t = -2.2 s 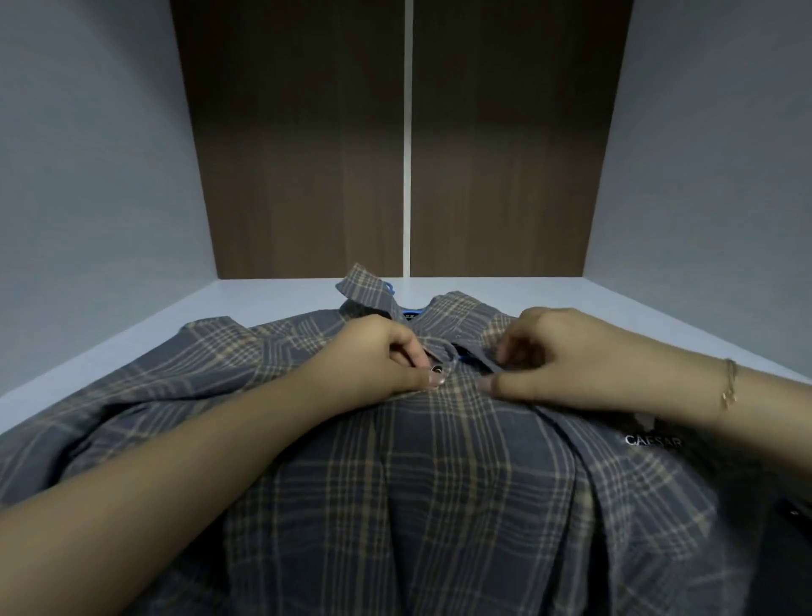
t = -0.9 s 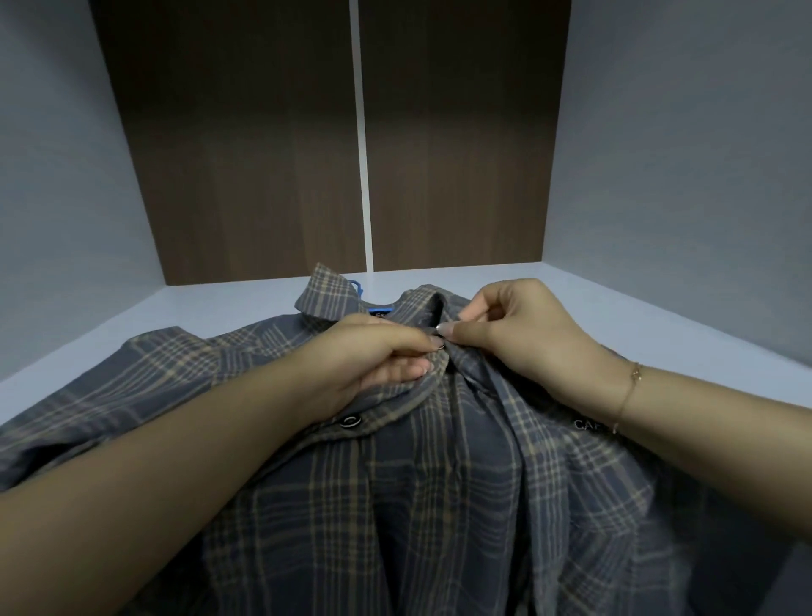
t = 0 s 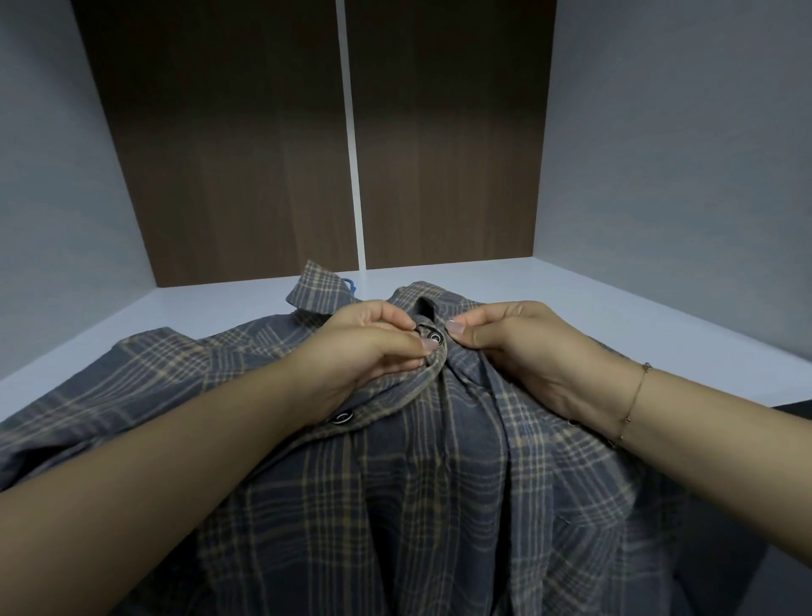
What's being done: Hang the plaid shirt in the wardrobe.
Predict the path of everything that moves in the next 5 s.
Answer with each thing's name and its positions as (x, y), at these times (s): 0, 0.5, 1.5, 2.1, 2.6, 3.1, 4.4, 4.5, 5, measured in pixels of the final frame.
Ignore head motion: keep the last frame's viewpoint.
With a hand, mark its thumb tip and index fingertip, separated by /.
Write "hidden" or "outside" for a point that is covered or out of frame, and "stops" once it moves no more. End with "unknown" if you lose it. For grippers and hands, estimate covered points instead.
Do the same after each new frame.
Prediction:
grey plaid shirt: (419, 464) (424, 463) (420, 464) (415, 472) (419, 478) (388, 539) (387, 612) outside (401, 596)
left hand: (433, 350)/(414, 328) (433, 348)/(419, 329) (417, 335)/(430, 331) (418, 342)/(412, 323) (420, 327)/(424, 292) (373, 390)/(352, 403) (450, 493)/(432, 487) (507, 510)/(494, 514) (499, 439)/(493, 444)
right hand: (445, 338)/(443, 329) (440, 334)/(442, 331) (429, 346)/(431, 338) (430, 342)/(433, 346) (437, 326)/(433, 326) (499, 456)/(527, 426) (507, 431)/(496, 443) (498, 435)/(492, 440) (518, 404)/(523, 426)

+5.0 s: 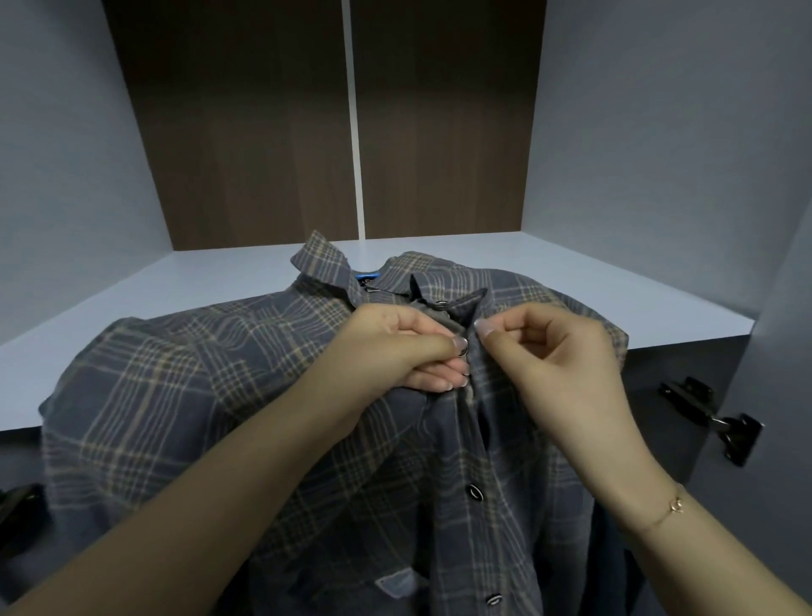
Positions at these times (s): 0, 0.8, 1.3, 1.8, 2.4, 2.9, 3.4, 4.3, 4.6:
grey plaid shirt: (387, 451) (386, 447) (390, 447) (387, 458) (399, 457) (401, 453) (374, 491) (361, 507) (380, 495)
blue clothes hanger: (365, 274) (365, 274) (365, 274) (365, 274) (365, 274) (365, 274) (365, 274) (377, 311) hidden
left hand: (464, 347)/(459, 350) (455, 355)/(455, 355) (455, 360)/(459, 358) (469, 350)/(458, 360) (455, 351)/(455, 353) (453, 342)/(455, 333) (436, 377)/(453, 343) outside/(462, 580) (377, 369)/(372, 356)
right hand: (479, 321)/(480, 334) (479, 361)/(471, 346) (482, 361)/(469, 356) (462, 364)/(475, 368) (462, 356)/(470, 366) (476, 347)/(473, 357) (496, 410)/(499, 408) (477, 468)/(468, 490) (435, 314)/(458, 322)

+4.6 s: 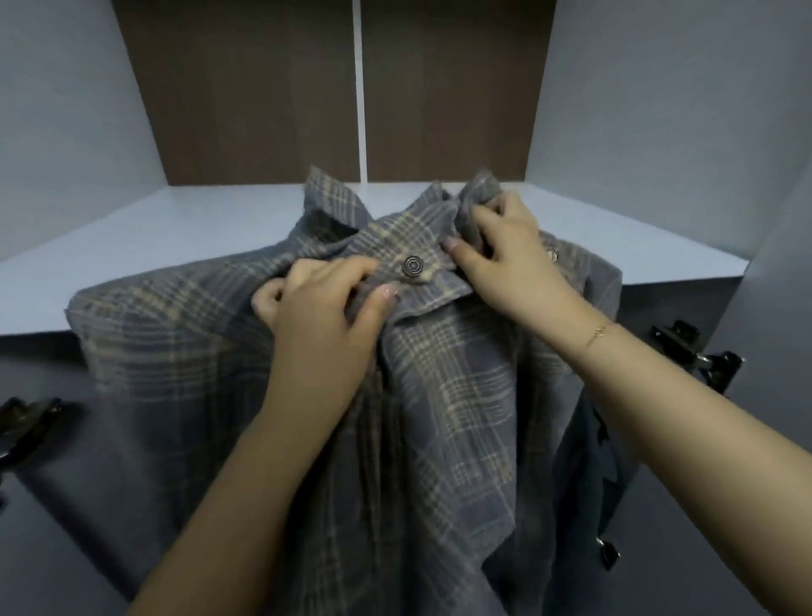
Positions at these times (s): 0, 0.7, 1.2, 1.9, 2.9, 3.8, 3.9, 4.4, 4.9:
grey plaid shirt: (393, 400) (392, 293) (397, 273) (404, 252) (406, 255) (407, 258) (406, 260) (404, 267) (401, 270)
left hand: (395, 280)/(389, 270) (376, 196)/(380, 190) (400, 158)/(406, 170) (427, 141)/(425, 160) (423, 156)/(421, 172) (416, 159)/(422, 170) (415, 165)/(420, 176) (416, 147)/(421, 163) (409, 176)/(411, 184)
right hand: (447, 237)/(469, 247) (407, 177)/(410, 178) (419, 159)/(418, 176) (434, 134)/(434, 157) (434, 151)/(423, 157) (427, 154)/(425, 151) (423, 159)/(426, 153) (426, 171)/(417, 181) (416, 173)/(408, 186)

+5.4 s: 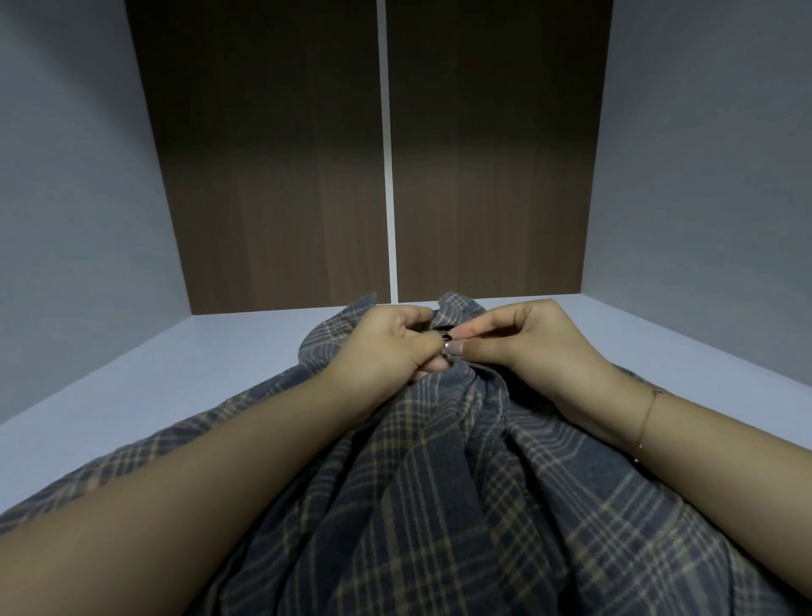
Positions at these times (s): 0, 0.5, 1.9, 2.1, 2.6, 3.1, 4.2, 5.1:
grey plaid shirt: (425, 483) (428, 487) (411, 589) (422, 576) (428, 600) (445, 608) outside outside
left hand: (439, 340)/(451, 321) (432, 351)/(443, 354) (453, 426)/(407, 458) (456, 456)/(455, 425) (554, 420)/(494, 450) (421, 452)/(423, 442) (521, 443)/(519, 423) (527, 463)/(519, 452)
right hand: (445, 348)/(450, 336) (456, 347)/(449, 338) (496, 379)/(508, 385) (520, 391)/(499, 373) (555, 413)/(522, 426) (569, 431)/(555, 452) (574, 412)/(586, 432) (546, 460)/(544, 458)

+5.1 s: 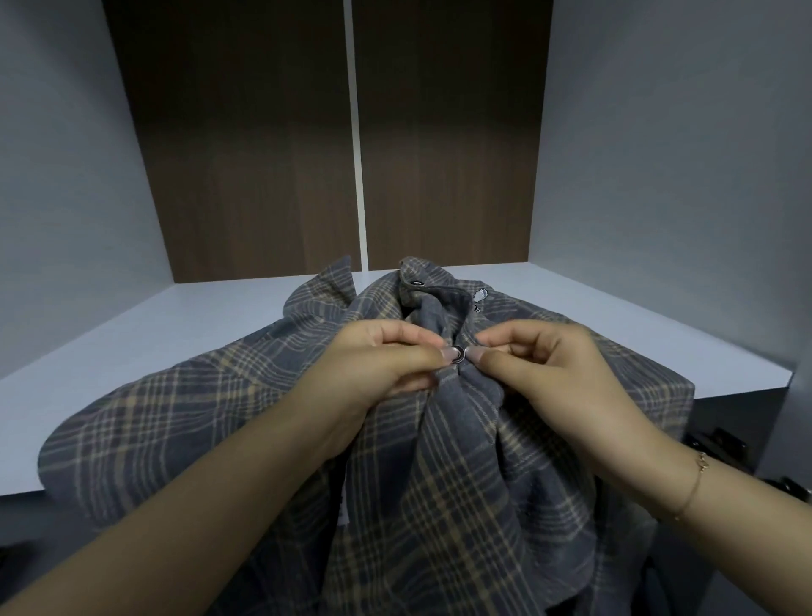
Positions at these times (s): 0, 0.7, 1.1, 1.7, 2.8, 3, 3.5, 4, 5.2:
grey plaid shirt: (400, 457) (403, 464) (399, 461) (396, 463) (392, 460) (391, 460) (396, 460) (393, 456) (398, 434)
left hand: (454, 355)/(449, 348) (452, 353)/(443, 341) (449, 346)/(444, 336) (450, 346)/(442, 337) (447, 343)/(443, 333) (436, 348)/(434, 330) (438, 331)/(443, 336) (436, 347)/(435, 336) (314, 329)/(286, 328)
right hand: (466, 352)/(465, 350) (493, 336)/(456, 347) (480, 323)/(458, 338) (473, 335)/(471, 361) (468, 343)/(454, 337) (454, 345)/(442, 350) (446, 355)/(451, 361) (447, 360)/(452, 361) (440, 377)/(411, 362)

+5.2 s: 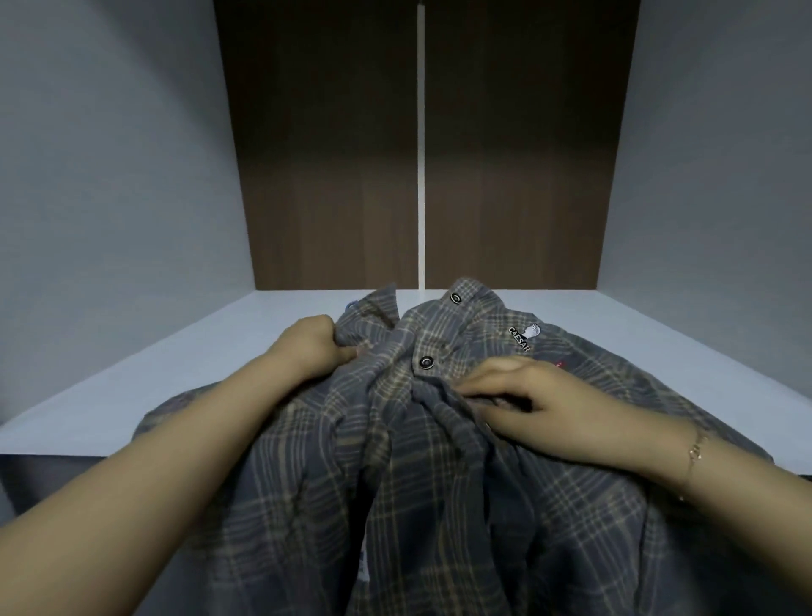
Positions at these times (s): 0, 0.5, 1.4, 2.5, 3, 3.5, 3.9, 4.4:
grey plaid shirt: (425, 457) (430, 520) hidden outside outside outside outside outside
blue clothes hanger: hidden (396, 247) outside outside outside outside outside outside
left hand: (359, 345)/(336, 341) (330, 307)/(330, 271) outside outside outside outside outside outside
right hand: (466, 408)/(440, 389) (546, 321)/(567, 375) outside outside outside outside outside outside

